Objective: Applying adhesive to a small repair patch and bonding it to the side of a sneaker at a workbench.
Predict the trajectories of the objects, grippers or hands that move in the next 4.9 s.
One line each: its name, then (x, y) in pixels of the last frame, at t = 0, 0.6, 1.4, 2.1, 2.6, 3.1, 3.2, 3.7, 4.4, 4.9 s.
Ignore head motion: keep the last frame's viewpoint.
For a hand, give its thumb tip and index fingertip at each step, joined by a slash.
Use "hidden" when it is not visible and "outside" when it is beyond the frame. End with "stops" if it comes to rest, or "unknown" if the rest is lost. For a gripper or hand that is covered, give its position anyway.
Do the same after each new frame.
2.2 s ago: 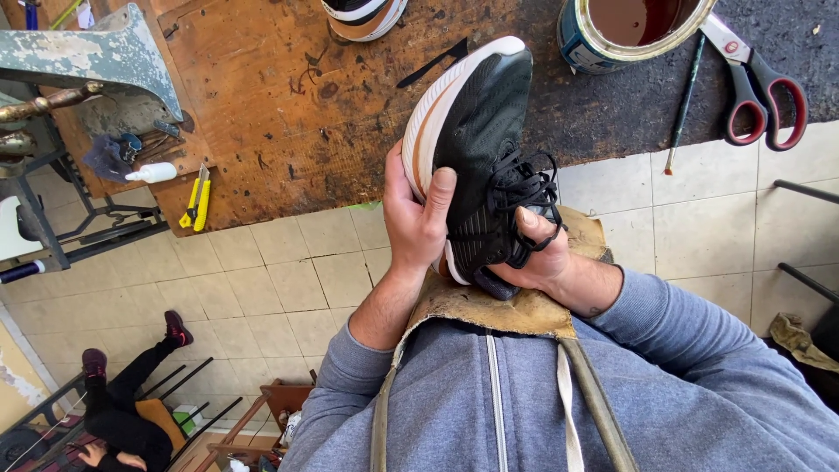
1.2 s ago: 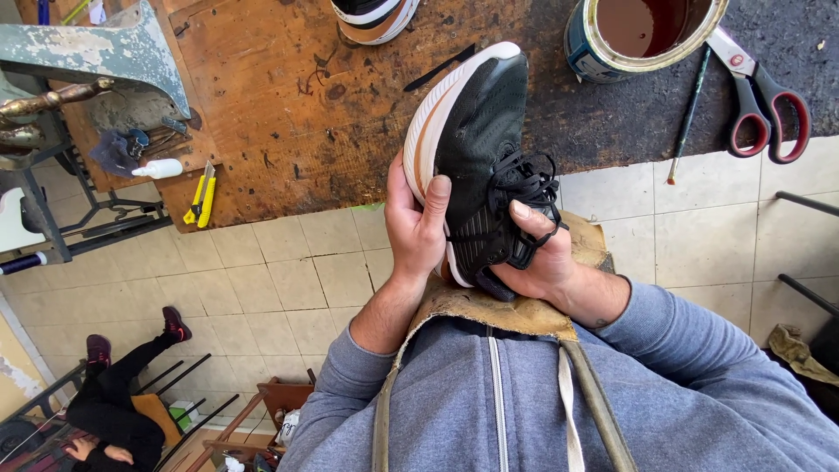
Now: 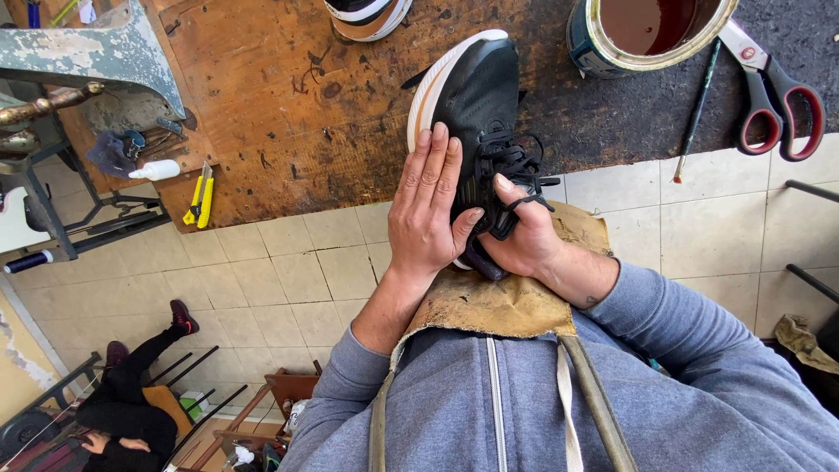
left hand: (485, 213)/(458, 141) (487, 211)/(467, 136) (485, 220)/(458, 144) (485, 213)/(456, 140) (471, 210)/(449, 146) (478, 204)/(449, 137) (483, 203)/(452, 132) (488, 199)/(457, 129) (474, 196)/(450, 131) (454, 188)/(422, 129)
right hand: (504, 176)/(465, 162) (497, 172)/(464, 159) (505, 173)/(464, 159) (502, 175)/(467, 160) (498, 184)/(470, 165) (508, 173)/(471, 152) (508, 166)/(469, 150) (512, 155)/(468, 146) (508, 170)/(469, 155) (515, 173)/(472, 156)

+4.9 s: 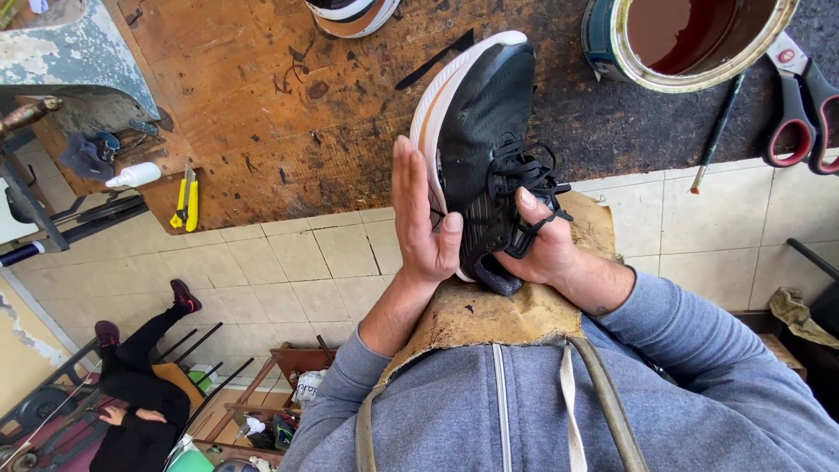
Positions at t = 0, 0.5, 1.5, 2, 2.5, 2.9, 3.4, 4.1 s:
left hand: (457, 216)/(421, 153) (481, 220)/(467, 161) (489, 233)/(469, 156) (487, 241)/(464, 155) (487, 240)/(459, 152) (489, 237)/(465, 153) (499, 234)/(473, 147) (501, 240)/(483, 153)
right hand: (522, 194)/(476, 172) (527, 190)/(479, 170) (527, 189)/(479, 168) (524, 190)/(476, 170) (526, 188)/(477, 172) (523, 189)/(478, 167) (530, 179)/(474, 167) (540, 180)/(481, 163)

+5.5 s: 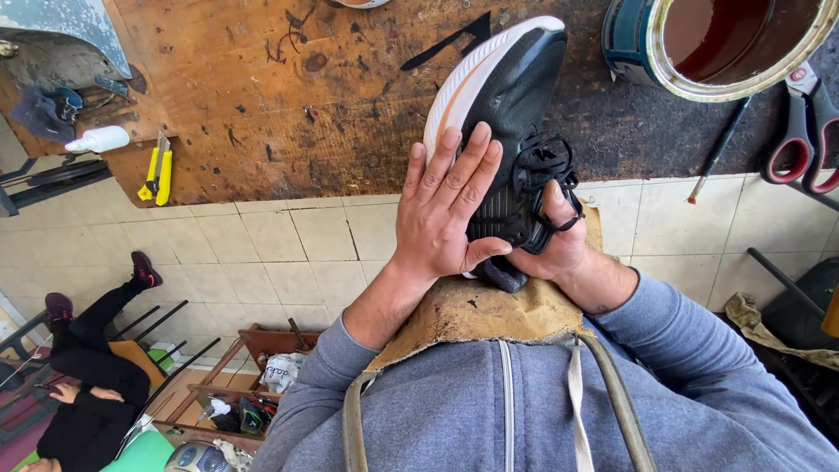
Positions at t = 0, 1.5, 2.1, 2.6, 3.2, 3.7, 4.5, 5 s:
left hand: (520, 252)/(499, 148) (485, 258)/(466, 183) (508, 270)/(473, 172) (529, 291)/(501, 175) (547, 267)/(498, 162) (553, 259)/(501, 155) (557, 264)/(497, 153) (558, 268)/(484, 148)
right hand: (561, 180)/(493, 157) (541, 195)/(503, 161) (551, 194)/(495, 170) (555, 191)/(504, 161) (554, 202)/(505, 162) (558, 195)/(506, 160) (563, 181)/(504, 155) (558, 184)/(500, 158)

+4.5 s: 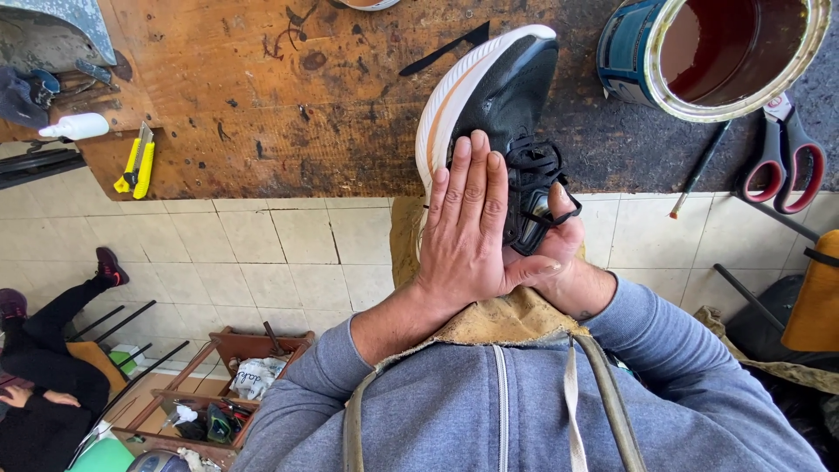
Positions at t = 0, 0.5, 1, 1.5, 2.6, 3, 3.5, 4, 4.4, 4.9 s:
black sneaker with white and orange sole: (489, 153) (485, 152) (491, 153) (486, 151) (486, 159) (496, 163) (497, 164) (494, 170) (491, 195) (501, 216)
left hand: (553, 269)/(498, 158) (555, 273)/(486, 153) (554, 267)/(498, 156) (547, 263)/(490, 151) (428, 188)/(409, 103) (448, 144)/(444, 98) (447, 144)/(442, 97) (446, 192)/(447, 132) (448, 212)/(444, 149) (462, 219)/(451, 160)
right hand: (557, 190)/(500, 162) (552, 192)/(496, 165) (546, 188)/(492, 162) (545, 192)/(492, 166) (548, 195)/(499, 169) (557, 191)/(505, 171) (570, 195)/(493, 177) (609, 194)/(513, 160) (562, 247)/(514, 217) (573, 263)/(504, 237)

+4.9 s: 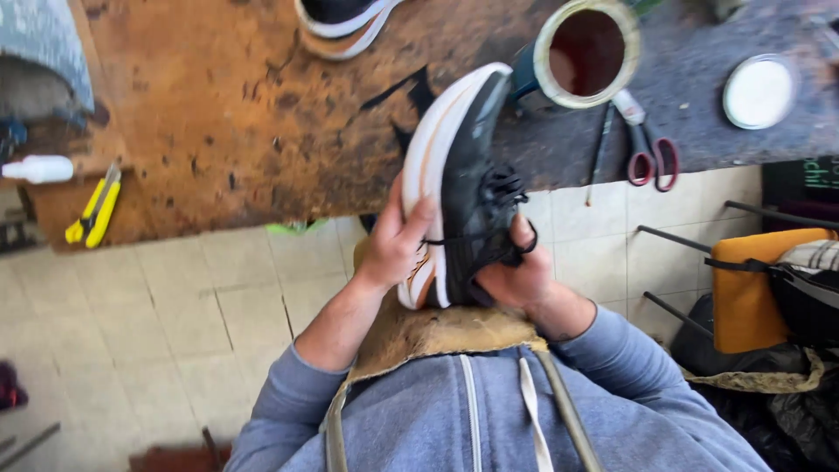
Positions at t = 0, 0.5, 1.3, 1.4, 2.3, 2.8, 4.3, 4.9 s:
black sneaker with white and orange sole: (460, 191) (417, 181) (321, 201) (303, 208) (261, 236) (303, 227) (329, 209) (293, 210)
left hand: (429, 200)/(414, 160) (364, 186)/(369, 144) (267, 190)/(302, 172) (259, 195)/(292, 167) (254, 208)/(283, 207) (293, 179)/(309, 188) (311, 218)/(332, 197) (299, 230)/(322, 204)
right hand: (520, 215)/(465, 202) (459, 278)/(451, 233) (359, 263)/(331, 231) (343, 265)/(310, 232) (371, 252)/(390, 227) (402, 207)/(411, 191) (377, 256)/(394, 210) (324, 261)/(313, 214)

